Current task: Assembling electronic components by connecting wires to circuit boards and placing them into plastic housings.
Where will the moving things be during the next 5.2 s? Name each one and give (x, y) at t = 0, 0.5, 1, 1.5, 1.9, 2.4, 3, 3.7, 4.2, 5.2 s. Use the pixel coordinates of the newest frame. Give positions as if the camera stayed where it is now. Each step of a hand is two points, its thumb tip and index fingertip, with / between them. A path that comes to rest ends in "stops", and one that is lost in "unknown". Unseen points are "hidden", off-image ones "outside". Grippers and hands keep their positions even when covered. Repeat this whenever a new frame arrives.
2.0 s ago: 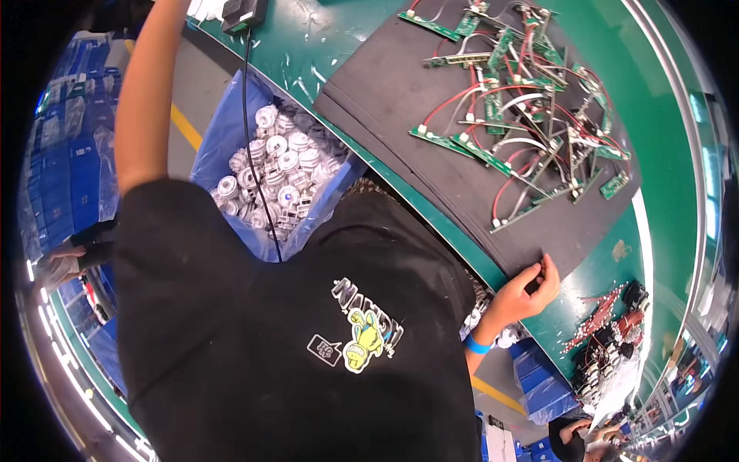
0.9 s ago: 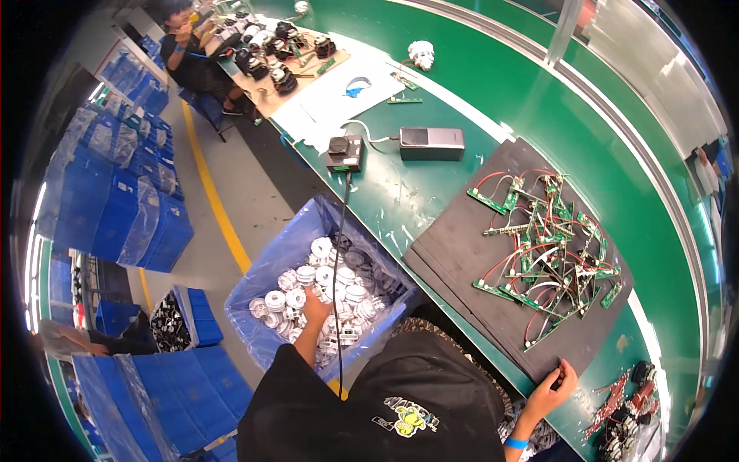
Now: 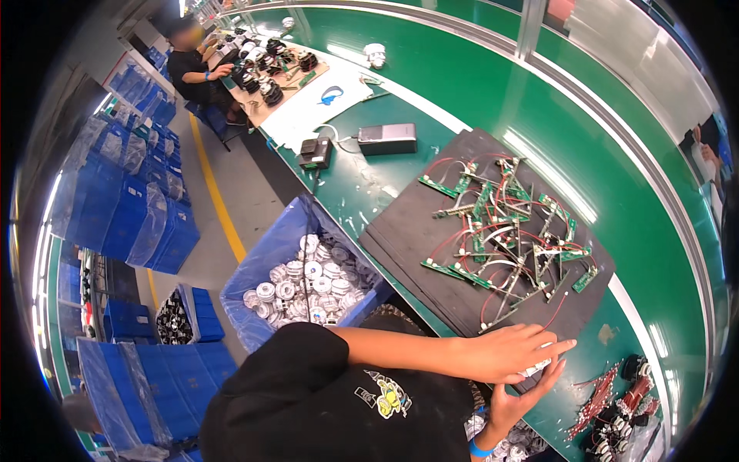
white round plastic housing: (533, 367) (535, 341) stops
wired pair of green circuit boards: hidden (532, 195) (561, 214) (550, 280) (540, 334) (485, 336) (497, 329) (502, 347) (511, 344) (512, 363)
left hand: (521, 376)/(571, 336) (516, 243)/(526, 221) (562, 210)/(560, 200) (543, 243)/(546, 250) (512, 308)/(522, 310) (452, 328)/(474, 308) (489, 301)/(495, 292) (489, 325)/(493, 317) (497, 344)/(511, 326) (502, 357)/(507, 353)
right hand: (506, 368)/(565, 359) (509, 359)/(560, 347) (525, 360)/(552, 347) (540, 333)/(580, 317) (536, 328)/(525, 310) (567, 301)/(568, 299) (523, 382)/(535, 382) (558, 376)/(582, 359) (563, 384)/(556, 385) (506, 372)/(514, 362)

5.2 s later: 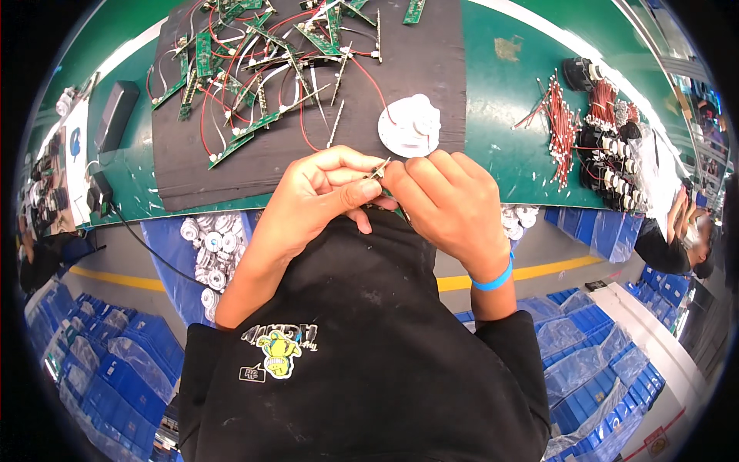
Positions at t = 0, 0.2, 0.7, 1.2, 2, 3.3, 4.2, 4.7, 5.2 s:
white round plastic housing: (410, 126) (410, 126) (410, 126) (410, 126) (410, 126) (410, 126) (410, 126) (355, 79) (234, 5)
wired pair of green circuit boards: (382, 185) (381, 186) (380, 206) (338, 202) (288, 183) (381, 189) (375, 165) (377, 174) (209, 87)
left hand: (372, 182)/(381, 166) (370, 190)/(379, 174) (362, 195)/(373, 188) (293, 161)/(338, 139) (252, 126)/(294, 96) (363, 146)/(382, 111) (395, 108)/(430, 94) (389, 129)/(421, 103) unknown
right hand: (403, 188)/(398, 173) (399, 191)/(392, 172) (388, 198)/(378, 174) (382, 54)/(407, 47) (474, 79)/(479, 73) (390, 155)/(391, 139) (403, 154)/(415, 135) (396, 140)/(403, 125) (482, 138)/(502, 119)

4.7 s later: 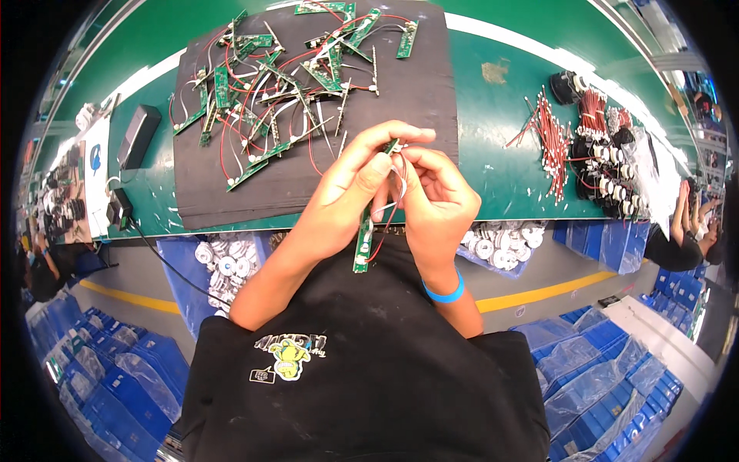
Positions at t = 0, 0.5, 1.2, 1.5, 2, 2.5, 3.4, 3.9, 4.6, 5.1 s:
white round plastic housing: (352, 123) (259, 59) hidden hidden hidden hidden (119, 66) stops
wired pair of green circuit boards: (376, 196) (240, 119) hidden hidden hidden hidden hidden hidden hidden hidden
white round plastic housing: hidden hidden hidden hidden hidden (134, 312) (415, 149) stops
wired pair of green circuit boards: hidden hidden hidden hidden hidden (340, 92) (441, 58) (451, 114) (354, 263) (334, 232)
left hand: (384, 157)/(413, 134) outside (89, 200)/(84, 194) (236, 280)/(230, 273) (239, 289)/(222, 278) (131, 329)/(136, 300) (393, 191)/(380, 130) (382, 131)/(387, 85) (357, 234)/(393, 240) (313, 238)/(333, 211)
right hand: (395, 168)/(400, 154) (475, 163)/(492, 144) (453, 167)/(449, 159) (457, 164)/(451, 149) (457, 161)/(455, 146) (354, 95)/(375, 82) (475, 83)/(490, 58) (501, 136)/(515, 100) (409, 221)/(394, 188) (465, 177)/(458, 159)

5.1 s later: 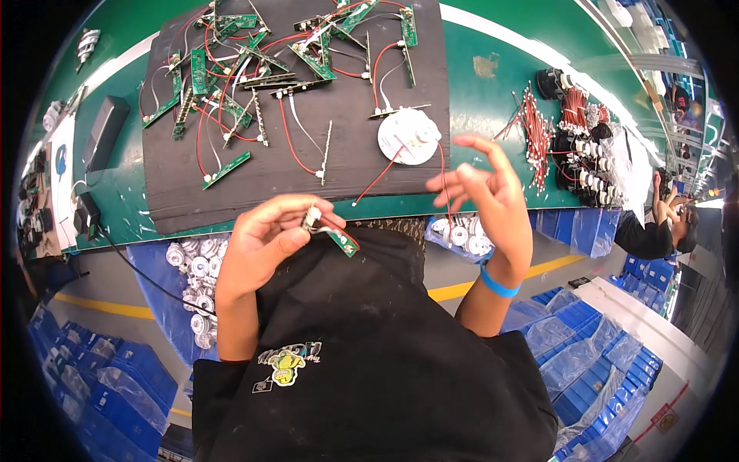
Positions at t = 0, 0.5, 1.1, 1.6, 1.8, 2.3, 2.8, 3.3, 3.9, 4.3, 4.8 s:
white round plastic housing: (408, 136) (408, 136) (408, 136) (408, 136) (408, 136) (408, 136) (408, 136) (392, 145) (360, 145) stops
wired pair of green circuit boards: (329, 229) (337, 206) (378, 211) (369, 222) (367, 220) (355, 250) (348, 221) (332, 180) (302, 204) (302, 199) (308, 202)
left hand: (307, 237)/(326, 206) (312, 201)/(336, 176) (359, 180)/(384, 163) (363, 192)/(383, 178) (362, 196)/(377, 178) (369, 231)/(381, 221) (349, 172)/(382, 165) (292, 136)/(321, 99) (277, 160)/(305, 139) (279, 153)/(315, 134) (282, 152)/(322, 131)
right hand: (462, 168)/(452, 149) (497, 169)/(496, 156) (400, 187)/(408, 175) (394, 198)/(396, 185) (395, 204)/(394, 182) (387, 230)/(385, 216) (359, 187)/(355, 160) (472, 153)/(488, 145) (373, 208)/(360, 206) (350, 201)/(334, 167) (343, 207)/(341, 192)

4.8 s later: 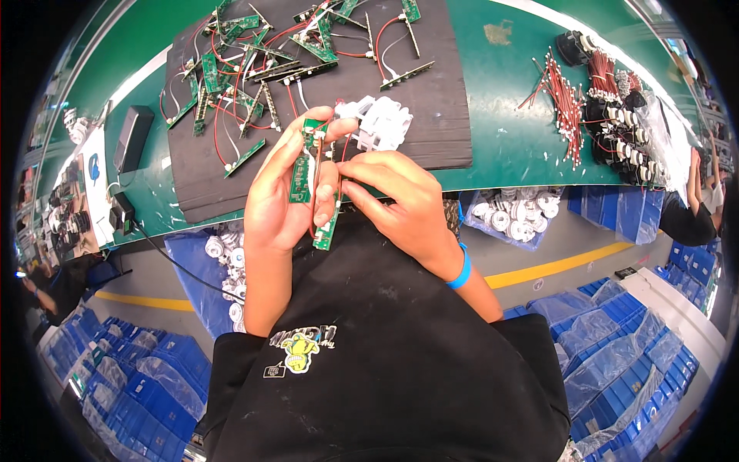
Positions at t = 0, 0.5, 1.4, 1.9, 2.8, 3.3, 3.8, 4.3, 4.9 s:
white round plastic housing: (379, 124) (379, 124) (379, 124) (379, 124) (172, 70) hidden hidden hidden hidden
wired pair of green circuit boards: (314, 179) (311, 173) (331, 192) (337, 195) hidden hidden hidden hidden hidden
white round plastic housing: hidden hidden hidden hidden hidden hidden hidden (178, 306) (322, 147)
wired pair of green circuit boards: (312, 92) (312, 92) (312, 92) (312, 92) (312, 92) (312, 92) (312, 92) (312, 92) (401, 147)
left hand: (284, 133)/(323, 110) (280, 136)/(311, 109) (313, 167)/(336, 136) (316, 172)/(340, 142) unknown
right hand: (352, 183)/(347, 168) (426, 144)/(430, 131) (359, 179)/(360, 168) (365, 178)/(367, 167) (425, 210)/(418, 208) outside (231, 430)/(217, 428) (314, 152)/(310, 126) (412, 168)/(410, 162)

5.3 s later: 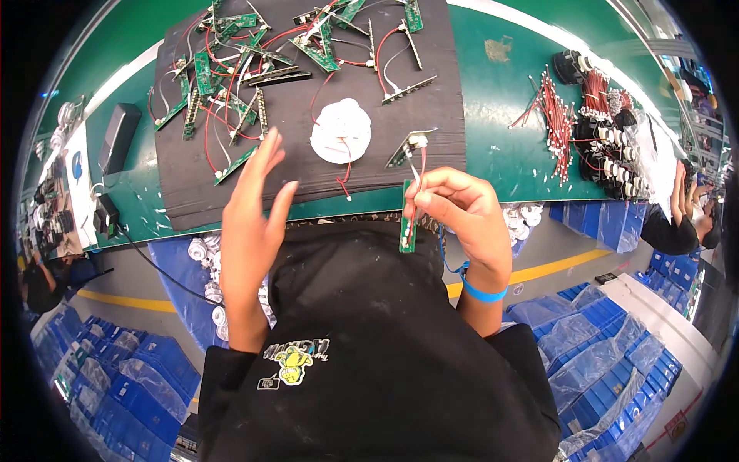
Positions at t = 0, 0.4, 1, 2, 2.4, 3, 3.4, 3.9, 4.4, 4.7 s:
wired pair of green circuit boards: (411, 185) (335, 255) (277, 226) (334, 173) (328, 154) (272, 148) (293, 159) (299, 166) (298, 173) (297, 173)
left hand: (293, 188)/(274, 134) (315, 275)/(318, 225) (250, 224)/(265, 189) (302, 142)/(321, 132) (303, 141)/(318, 129) (231, 136)/(267, 106) (254, 138)/(289, 110) (265, 142)/(284, 109) (272, 147)/(291, 118) (263, 147)/(288, 121)
right hand: (420, 198)/(412, 195) (373, 238)/(364, 232) (316, 122)/(321, 108) (313, 100)/(304, 88) (279, 96)/(274, 82) (297, 140)/(270, 130) (293, 135)/(285, 121) (297, 138)/(294, 128) (302, 138)/(297, 126) (386, 183)/(419, 153)

